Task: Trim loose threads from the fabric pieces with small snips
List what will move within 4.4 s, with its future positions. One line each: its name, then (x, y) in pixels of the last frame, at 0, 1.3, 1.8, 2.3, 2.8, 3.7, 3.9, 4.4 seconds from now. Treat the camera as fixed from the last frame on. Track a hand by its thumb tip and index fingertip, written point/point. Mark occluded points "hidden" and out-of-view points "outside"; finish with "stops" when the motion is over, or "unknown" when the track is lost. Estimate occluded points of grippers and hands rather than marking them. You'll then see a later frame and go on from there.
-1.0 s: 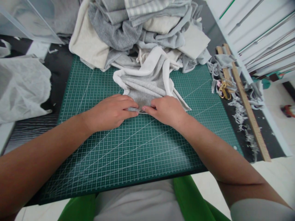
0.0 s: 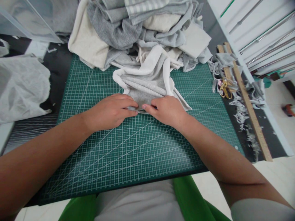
small metal thread snips: (144, 111) (141, 111) stops
right hand: (143, 106)/(153, 110) (141, 106)/(150, 109) (140, 106)/(149, 109) (140, 105)/(149, 109) (140, 105)/(150, 109) (137, 105)/(147, 109) (137, 107)/(146, 108) (139, 105)/(148, 110)

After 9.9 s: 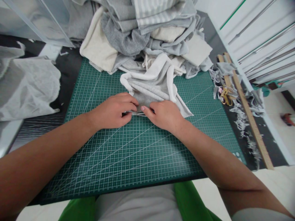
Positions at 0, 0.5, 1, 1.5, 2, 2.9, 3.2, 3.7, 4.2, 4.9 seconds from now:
small metal thread snips: (142, 113) (140, 113) (139, 113) (138, 113) (138, 114) (135, 113) stops
right hand: (142, 106)/(151, 112) (141, 108)/(151, 111) (139, 108)/(149, 110) (138, 108)/(148, 112) (138, 108)/(147, 112) (135, 110)/(146, 111) (136, 108)/(146, 111) stops

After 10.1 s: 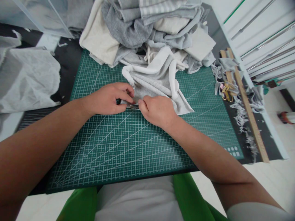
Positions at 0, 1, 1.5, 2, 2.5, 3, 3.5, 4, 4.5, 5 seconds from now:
right hand: (140, 100)/(145, 104) (139, 98)/(146, 107) (143, 100)/(145, 108) (143, 100)/(145, 107) (140, 102)/(147, 110) stops

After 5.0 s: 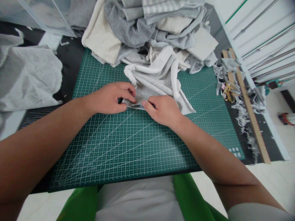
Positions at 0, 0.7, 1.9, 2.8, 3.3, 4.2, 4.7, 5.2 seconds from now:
small metal thread snips: (139, 106) (138, 106) (136, 106) (135, 106) (133, 106) (133, 106) stops
left hand: (126, 103)/(136, 105) (126, 103)/(137, 104) (124, 104)/(135, 102) (126, 104)/(133, 100) (126, 104)/(132, 100) stops
right hand: (143, 101)/(149, 110) (141, 101)/(146, 108) (138, 103)/(146, 110) (138, 101)/(144, 108) (136, 102)/(143, 106) (137, 102)/(142, 107) (135, 101)/(142, 107) (134, 99)/(141, 107)

